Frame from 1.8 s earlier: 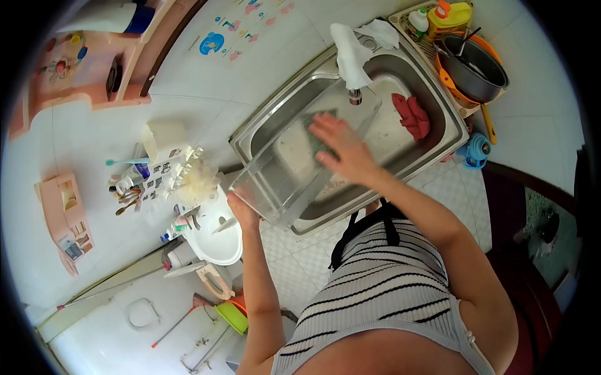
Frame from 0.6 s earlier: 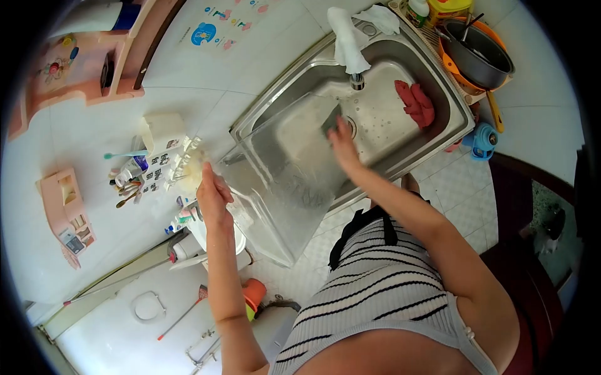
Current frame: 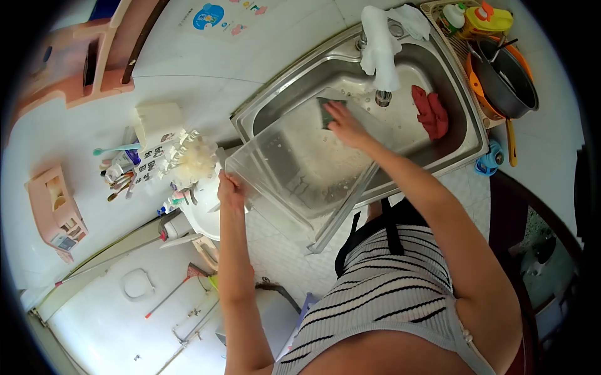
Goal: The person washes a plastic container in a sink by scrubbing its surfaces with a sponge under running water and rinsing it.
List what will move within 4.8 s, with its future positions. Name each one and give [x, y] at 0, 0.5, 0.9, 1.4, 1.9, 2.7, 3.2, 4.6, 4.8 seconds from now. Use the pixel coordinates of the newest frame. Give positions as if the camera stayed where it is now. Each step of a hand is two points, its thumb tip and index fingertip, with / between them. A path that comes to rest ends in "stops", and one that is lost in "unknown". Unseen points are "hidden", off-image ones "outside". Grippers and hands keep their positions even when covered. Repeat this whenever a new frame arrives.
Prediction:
clear plastic container: [305, 167] [325, 156] [327, 151] [325, 151] [321, 152] [326, 149] stops
green scouring sponge: [330, 112] [339, 131] [309, 197] [289, 160] [388, 126] [363, 71] [366, 74] [382, 121] [397, 96]
left hand: [222, 167]/[227, 175] [241, 163]/[256, 157] [257, 176]/[278, 172] [261, 184]/[281, 179] [260, 183]/[275, 180] [263, 179]/[282, 180] [264, 179]/[282, 181] [261, 182]/[279, 181] [259, 181]/[276, 184]
right hand: [331, 124]/[327, 106] [349, 151]/[332, 130] [335, 209]/[310, 191] [312, 173]/[284, 160] [387, 144]/[386, 121] [366, 58]/[366, 51] [356, 59]/[357, 45] [369, 99]/[369, 106] [391, 88]/[403, 78]

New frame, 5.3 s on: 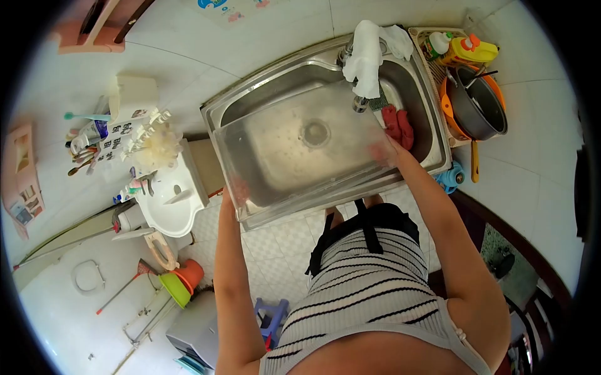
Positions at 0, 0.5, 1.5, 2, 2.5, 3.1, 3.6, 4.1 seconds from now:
clear plastic container: [302, 153] [340, 133] [349, 132] [336, 134] [313, 136] [304, 134] [320, 131] [324, 140]
left hand: [229, 172]/[233, 181] [265, 141]/[279, 145] [338, 63]/[335, 74] [304, 117]/[285, 110] [250, 137]/[242, 147] [240, 135]/[223, 145] [253, 144]/[248, 155] [247, 157]/[254, 166]
right hand: [376, 132]/[368, 147] [415, 126]/[401, 127] [419, 116]/[406, 133] [409, 123]/[395, 138] [379, 122]/[374, 135] [378, 113]/[371, 120] [391, 104]/[385, 106] [399, 87]/[393, 104]

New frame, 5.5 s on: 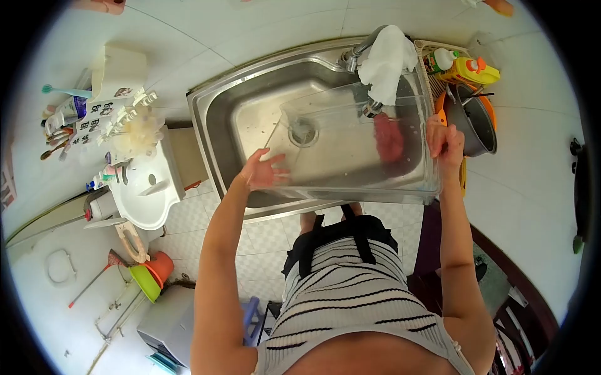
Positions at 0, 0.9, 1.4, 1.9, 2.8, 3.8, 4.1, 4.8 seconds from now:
clear plastic container: [352, 145] [311, 188] [273, 180] [276, 163] [375, 190] [355, 171] [378, 182] [442, 158]
left hand: [268, 149]/[288, 157] [224, 206]/[237, 205] [224, 249]/[207, 218] [222, 225]/[212, 186] [281, 188]/[288, 167] [265, 183]/[271, 150] [296, 161]/[305, 139] [389, 158]/[383, 136]
right hand: [452, 126]/[439, 153] [411, 125]/[395, 123] [349, 137]/[343, 129] [377, 153]/[373, 134] [466, 197]/[464, 188] [461, 181]/[450, 166] [462, 209]/[465, 215] [387, 38]/[460, 95]

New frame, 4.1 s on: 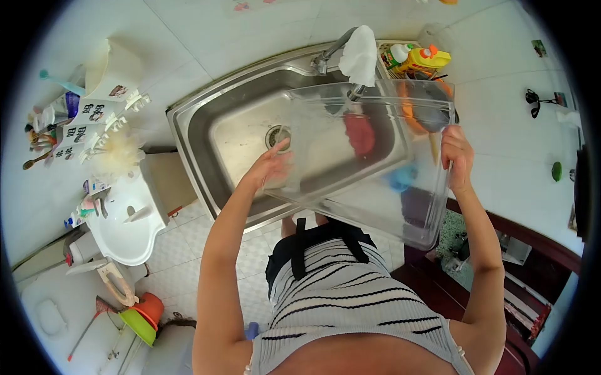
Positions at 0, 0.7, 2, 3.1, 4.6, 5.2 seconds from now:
clear plastic container: [368, 159] [418, 126] [295, 141] [253, 151] [309, 107] [311, 107]
left hand: [283, 162]/[287, 141] [366, 147]/[356, 129] [233, 153]/[227, 141] [179, 151]/[171, 134] [297, 112]/[287, 88] [283, 100]/[256, 79]
right hand: [449, 152]/[451, 162] [379, 28]/[428, 61] [364, 110]/[362, 96] [323, 112]/[322, 111] [381, 112]/[381, 107] [381, 113]/[381, 107]

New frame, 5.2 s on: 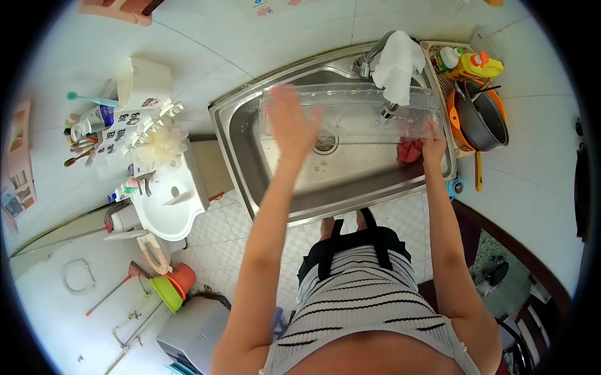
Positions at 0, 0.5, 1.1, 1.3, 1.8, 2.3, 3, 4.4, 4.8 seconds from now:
clear plastic container: [349, 114] [342, 125] [340, 132] [338, 138] [339, 141] [331, 137] [340, 138] [304, 146] [326, 153]
left hand: [318, 108]/[289, 84] [327, 111]/[311, 92] [321, 106]/[312, 111] [319, 105]/[312, 116] [378, 132]/[368, 102] [267, 157]/[257, 150] [273, 155]/[266, 148] [262, 110]/[280, 89] [264, 114]/[287, 93]
right hand: [425, 125]/[427, 117] [420, 126]/[419, 116] [346, 121]/[345, 102] [393, 89]/[403, 78] [396, 90]/[405, 86] [388, 90]/[394, 84] [346, 75]/[347, 66] [378, 153]/[380, 134] [399, 158]/[390, 146]

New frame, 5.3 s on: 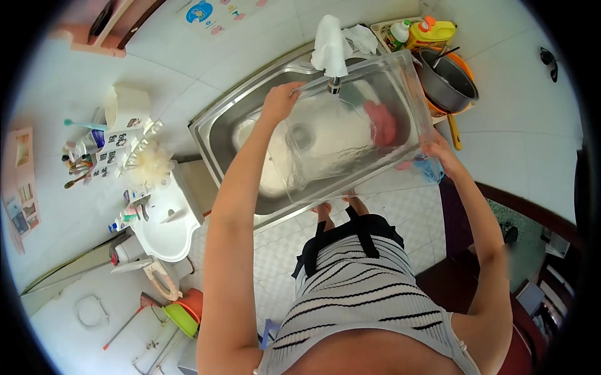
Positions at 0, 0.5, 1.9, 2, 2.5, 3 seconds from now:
clear plastic container: [357, 127] [373, 121] [312, 144] [305, 139] [309, 151] [313, 163]
left hand: [298, 92]/[304, 82] [316, 74]/[302, 64] [275, 110]/[251, 130] [260, 96]/[242, 124] unknown
right hand: [426, 146]/[420, 127] [434, 149]/[430, 124] [434, 188]/[406, 181] [424, 207]/[402, 198] [427, 254]/[415, 240] [418, 243]/[407, 234]

